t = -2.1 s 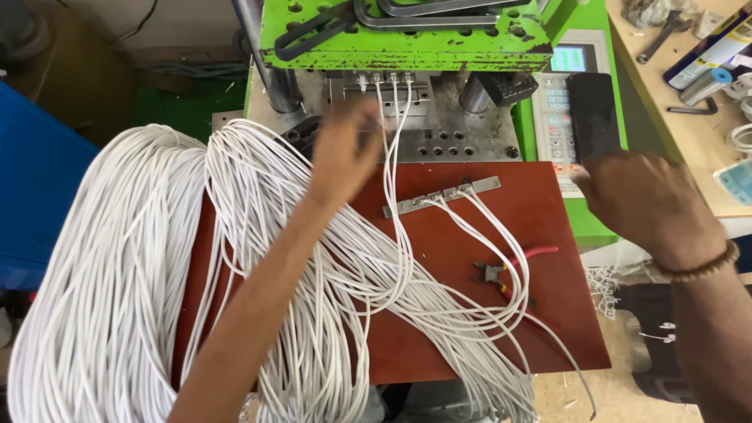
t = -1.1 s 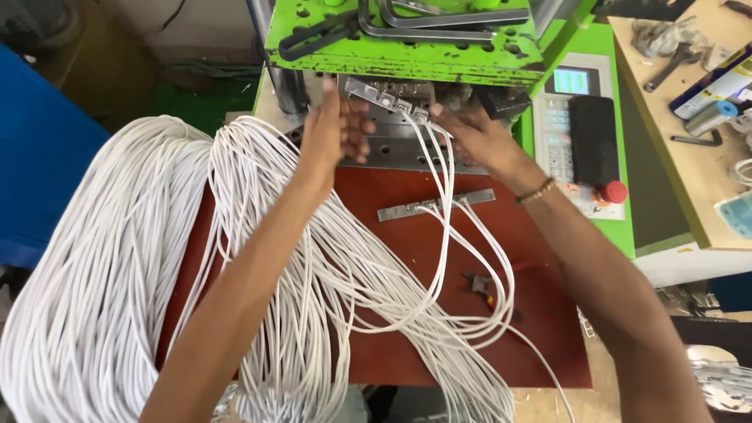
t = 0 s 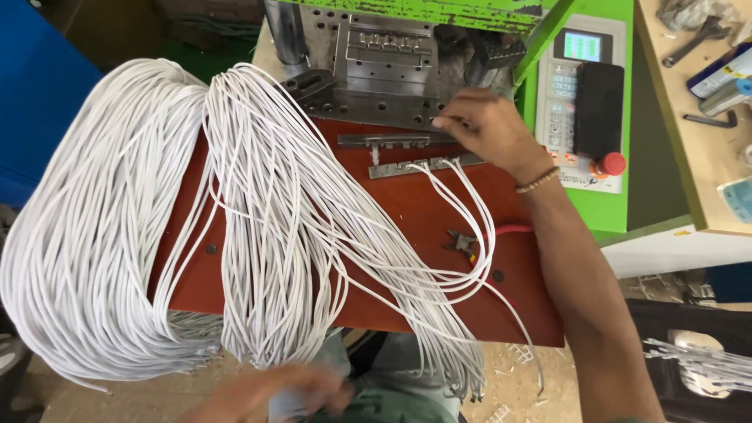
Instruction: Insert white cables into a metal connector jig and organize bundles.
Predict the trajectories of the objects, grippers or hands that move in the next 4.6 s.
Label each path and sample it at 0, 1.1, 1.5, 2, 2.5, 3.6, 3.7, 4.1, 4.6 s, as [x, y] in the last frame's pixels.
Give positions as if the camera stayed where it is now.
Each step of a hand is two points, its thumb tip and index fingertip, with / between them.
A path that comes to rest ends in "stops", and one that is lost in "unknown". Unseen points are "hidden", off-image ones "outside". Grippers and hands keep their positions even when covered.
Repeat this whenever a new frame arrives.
metal connector jig bar: [423, 166] [424, 165] [421, 165] [415, 111] hidden [404, 66] stops
small bunch of white cables: [484, 247] [476, 260] [476, 263] [466, 224] [436, 174] [441, 179] stops
left hand: [256, 402]/[293, 346] [452, 205]/[472, 217] [455, 212]/[471, 220] [450, 170]/[462, 182] [409, 74]/[420, 87] [412, 82]/[423, 100] stops
right hand: [440, 125]/[447, 120] [483, 178]/[456, 149] [477, 184]/[443, 150] [476, 131]/[446, 97] [445, 66]/[440, 61] [415, 72]/[428, 68] [420, 73]/[430, 68] stops

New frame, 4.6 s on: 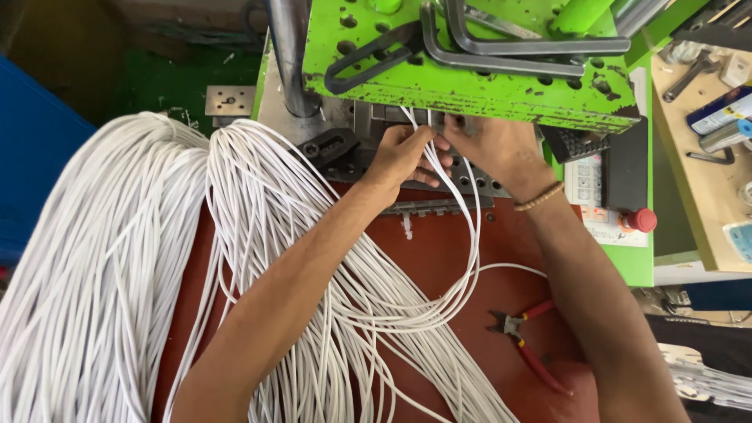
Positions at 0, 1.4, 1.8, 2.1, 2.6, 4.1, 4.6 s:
left hand: [431, 130]/[444, 147] [404, 118]/[425, 138] [404, 119]/[430, 138] [406, 113]/[429, 135] stops
right hand: [448, 125]/[454, 111] [416, 134]/[403, 104] [445, 118]/[434, 110] [441, 112]/[433, 102] [434, 113]/[418, 102] [474, 114]/[477, 112] [450, 88]/[449, 79]

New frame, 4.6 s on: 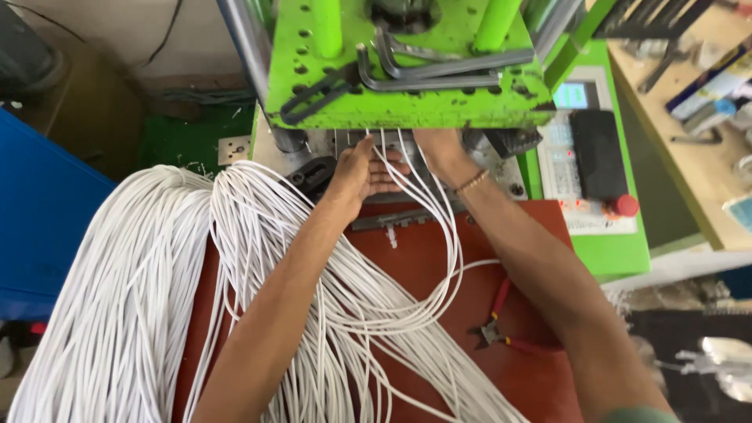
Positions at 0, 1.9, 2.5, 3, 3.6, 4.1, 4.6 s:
red-handled cutting pliers: [502, 330] hidden hidden [448, 187] [701, 352] [538, 330] [540, 343]
small bunch of white cables: [454, 249] hidden [451, 282] [464, 277] [487, 278] stops

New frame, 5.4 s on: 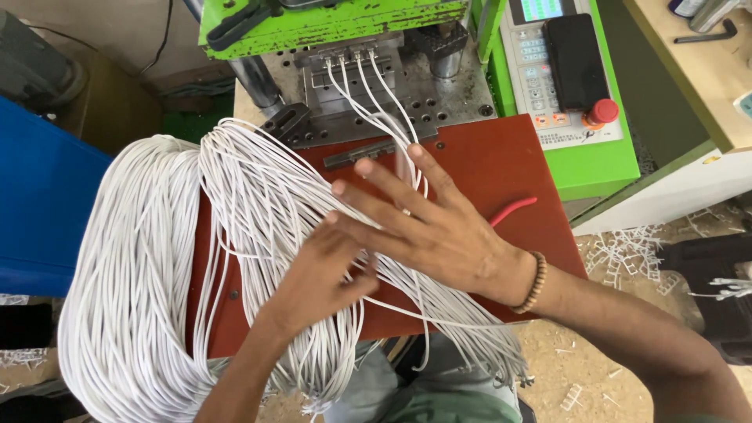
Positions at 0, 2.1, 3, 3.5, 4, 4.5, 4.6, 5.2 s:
small bunch of white cables: hidden hidden [463, 360] [450, 370] [519, 395] [587, 398] [504, 366] [492, 351]
right hand: [392, 220]/[351, 207] [545, 381]/[547, 356] [555, 377]/[559, 348] [547, 413]/[555, 403] outside/[557, 412] outside outside/[668, 404] [628, 306]/[613, 286]

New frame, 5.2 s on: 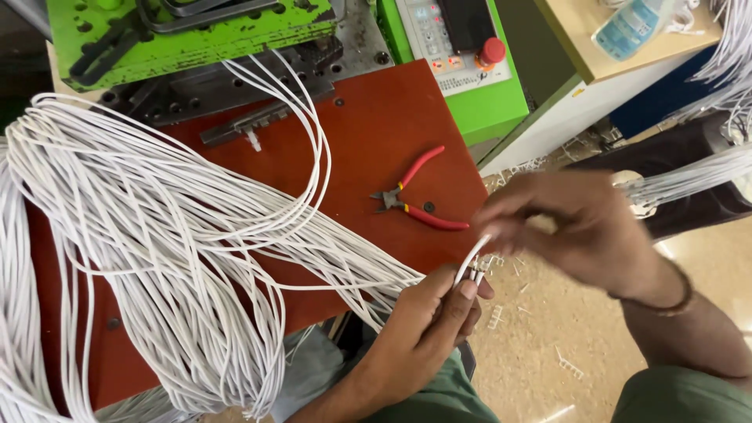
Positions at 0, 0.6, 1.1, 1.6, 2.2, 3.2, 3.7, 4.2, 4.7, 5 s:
metal connector jig bar: [267, 115] [267, 115] [267, 115] [285, 91] [322, 118] [302, 135] [323, 119] [308, 120] [304, 122] [302, 125]
small bunch of white cables: [382, 308] [420, 255] [407, 179] [409, 171] [428, 162] [398, 189] [413, 183] [407, 179] [395, 184] [398, 188]
left hand: [473, 289]/[486, 300] [402, 174]/[413, 161] [364, 146]/[337, 133] [279, 124]/[278, 87] [339, 117]/[310, 124] [317, 159]/[311, 126] [317, 163]/[310, 132] [316, 162]/[308, 132] [315, 163]/[307, 132] [312, 158]/[306, 127]
right hand: [490, 241]/[477, 224] [397, 191]/[379, 164] [373, 97]/[368, 86] [371, 117]/[362, 101] [376, 96]/[373, 84] [339, 128]/[321, 115] [353, 118]/[363, 81] [357, 112]/[353, 100] [337, 116]/[327, 100] [338, 114]/[323, 106]

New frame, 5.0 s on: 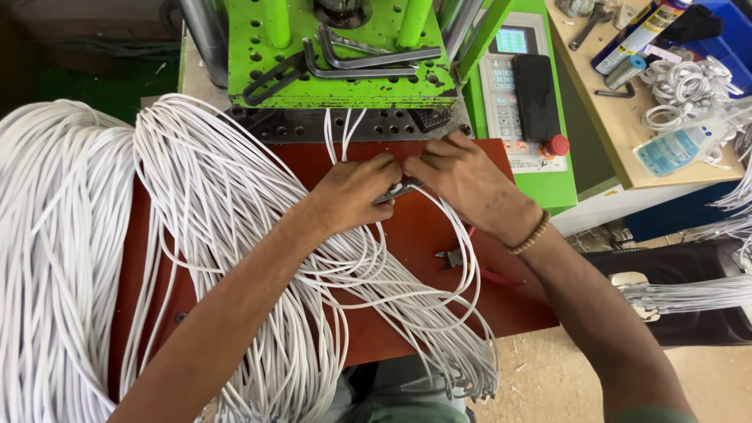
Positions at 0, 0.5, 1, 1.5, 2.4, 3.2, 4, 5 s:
left hand: [385, 208]/[389, 181] [385, 215]/[386, 184] [385, 214]/[385, 185] [384, 216]/[383, 187] [378, 212]/[381, 189] [384, 205]/[379, 188] [377, 190]/[375, 188] [381, 189]/[378, 185]
right hand: [430, 180]/[418, 170] [442, 183]/[454, 147] [449, 174]/[448, 159] [440, 177]/[439, 170] [446, 192]/[440, 174] stops

